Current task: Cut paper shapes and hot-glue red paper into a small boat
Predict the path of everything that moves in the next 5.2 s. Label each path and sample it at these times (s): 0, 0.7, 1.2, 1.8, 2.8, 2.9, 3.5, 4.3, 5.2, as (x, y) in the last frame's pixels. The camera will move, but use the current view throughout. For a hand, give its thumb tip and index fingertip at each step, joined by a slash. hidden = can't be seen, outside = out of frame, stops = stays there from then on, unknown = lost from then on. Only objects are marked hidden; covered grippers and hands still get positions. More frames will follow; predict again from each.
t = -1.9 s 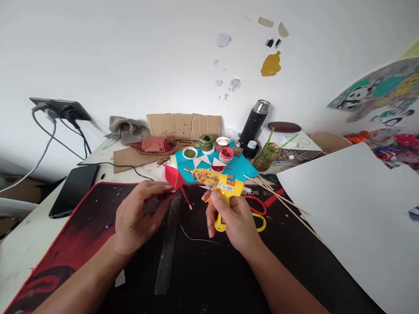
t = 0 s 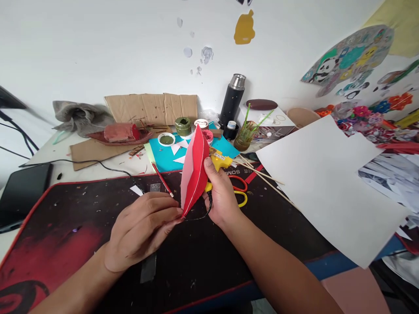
red paper boat: (194, 171) (192, 172) (192, 172) (185, 179) (121, 159) (120, 162) (106, 162) (86, 162) (77, 159)
yellow hot glue gun: (217, 164) (215, 165) (215, 164) (208, 168) (198, 171) (190, 176) (186, 186) stops
left hand: (174, 215)/(182, 215) (174, 218)/(186, 220) (173, 216)/(182, 218) (169, 200)/(189, 195) (132, 168)/(121, 157) (135, 169)/(123, 158) (129, 169)/(124, 157) (122, 169)/(120, 158) (120, 170)/(119, 160)
right hand: (204, 154)/(200, 158) (201, 156)/(196, 160) (201, 155)/(196, 162) (194, 160)/(188, 165) (191, 171)/(180, 192) (183, 181)/(184, 219) (173, 193)/(182, 223) (174, 189)/(182, 219) (173, 189)/(182, 220)

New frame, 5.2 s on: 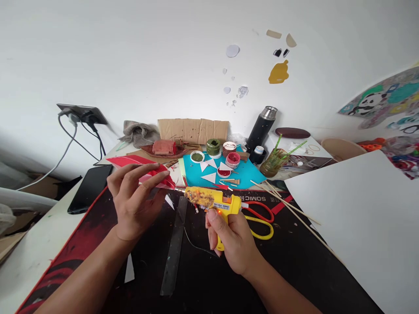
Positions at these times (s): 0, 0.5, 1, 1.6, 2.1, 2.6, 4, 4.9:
red paper boat: (141, 167) (141, 167) (139, 165) (140, 165) (139, 165) (139, 165) (149, 182) (157, 190)
yellow hot glue gun: (217, 203) (217, 203) (216, 204) (215, 204) (215, 205) (215, 205) (227, 193) (224, 193)
left hand: (164, 180)/(168, 173) (163, 180)/(169, 173) (162, 180)/(168, 174) (162, 181)/(168, 173) (162, 181)/(169, 173) (159, 182)/(169, 174) (180, 191)/(186, 185) (187, 199)/(198, 194)
right hand: (208, 206)/(208, 237) (208, 206)/(208, 236) (207, 207)/(211, 241) (207, 207)/(213, 248) (207, 209)/(214, 251) (206, 208)/(213, 251) (203, 200)/(209, 206) (201, 201)/(206, 209)

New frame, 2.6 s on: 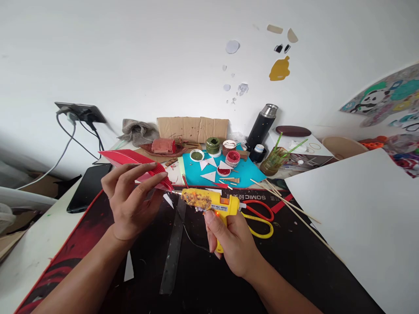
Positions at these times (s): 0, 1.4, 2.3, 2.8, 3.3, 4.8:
red paper boat: (137, 164) (147, 181) (156, 189) (158, 190) (161, 191) (164, 191)
yellow hot glue gun: (215, 204) (227, 192) (224, 192) (225, 192) stops
left hand: (158, 181)/(167, 173) (179, 191)/(185, 184) (186, 198)/(197, 193) (186, 198)/(197, 192) (188, 198)/(200, 192) (188, 196)/(198, 188)
right hand: (205, 207)/(213, 250) (203, 199)/(208, 205) (201, 200)/(206, 209) (201, 200)/(205, 205) (202, 201)/(207, 205) (207, 197)/(206, 203)

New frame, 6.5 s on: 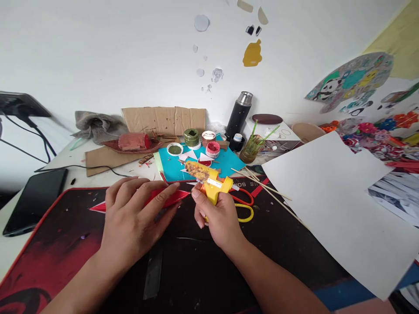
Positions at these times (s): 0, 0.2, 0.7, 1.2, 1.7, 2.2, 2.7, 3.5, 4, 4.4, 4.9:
red paper boat: (142, 198) (142, 198) (142, 198) (143, 198) (150, 198) (160, 200) (162, 196) (162, 196) (162, 196) (161, 192) (160, 191)
yellow hot glue gun: (211, 181) (214, 180) (208, 183) (209, 182) (210, 181) (212, 177) (214, 174) (215, 173) (220, 171) (215, 173) (215, 174)
left hand: (171, 198)/(182, 184) (171, 197)/(180, 184) (172, 198)/(182, 184) (173, 198)/(181, 182) (176, 199)/(182, 179) (173, 207)/(172, 183) (170, 205)/(169, 184) (168, 205)/(167, 184) (167, 203)/(168, 183) (165, 200)/(163, 179) (164, 198)/(160, 179)
right hand: (191, 187)/(192, 196) (193, 185)/(193, 193) (186, 189)/(189, 197) (188, 189)/(190, 197) (189, 188)/(191, 199) (194, 184)/(196, 192) (196, 181)/(201, 188) (198, 179)/(204, 188) (206, 174)/(211, 190) (199, 178)/(204, 188) (199, 179)/(199, 186)

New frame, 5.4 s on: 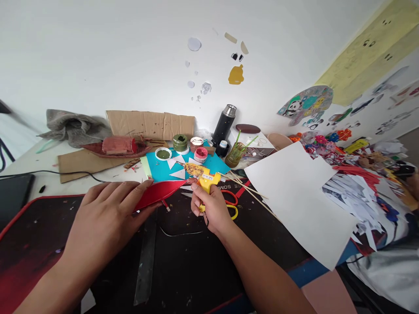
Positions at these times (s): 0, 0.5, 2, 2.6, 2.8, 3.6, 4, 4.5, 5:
red paper boat: (153, 194) (152, 194) (160, 197) (161, 200) (161, 200) (161, 200) (162, 199) (157, 197) (117, 175)
yellow hot glue gun: (206, 177) (205, 177) (212, 176) (211, 175) (212, 175) (209, 177) (208, 177) (212, 176) (234, 171)
left hand: (155, 201)/(151, 184) (156, 200)/(151, 183) (161, 203)/(160, 186) (170, 212)/(164, 189) (169, 210)/(163, 189) (171, 208)/(167, 191) (168, 208)/(163, 189) (166, 202)/(159, 187) (107, 166)/(123, 176)
right hand: (192, 181)/(186, 184) (191, 182)/(186, 183) (197, 179)/(198, 187) (196, 179)/(196, 184) (199, 177)/(198, 183) (193, 181)/(192, 188) (193, 179)/(196, 194) (198, 178)/(204, 195) (221, 168)/(223, 185)

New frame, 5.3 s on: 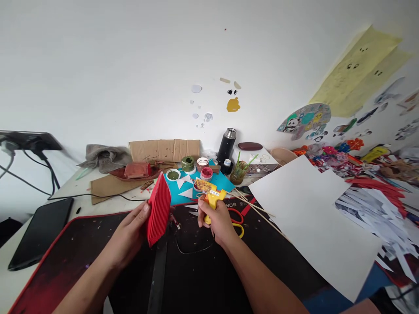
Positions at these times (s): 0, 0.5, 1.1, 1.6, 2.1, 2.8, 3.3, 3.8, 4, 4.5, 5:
red paper boat: (158, 209) (174, 214) (192, 215) (186, 222) (185, 222) (187, 226) (186, 229) (184, 231) stops
yellow hot glue gun: (211, 194) (200, 184) (210, 188) (204, 192) (202, 193) (200, 193) (198, 194) (197, 196) stops
left hand: (152, 202)/(161, 204) (177, 203)/(181, 208) (184, 207)/(191, 211) (178, 185)/(179, 193) (181, 185)/(178, 194) (179, 191)/(180, 195) (181, 191)/(178, 196) (181, 191)/(176, 199) (180, 192)/(175, 199) stops
right hand: (197, 198)/(199, 206) (192, 187)/(187, 193) (196, 195)/(195, 195) (188, 206)/(189, 201) (186, 208)/(185, 203) (190, 205)/(188, 204) (190, 206)/(186, 205) (188, 209)/(183, 207) stops

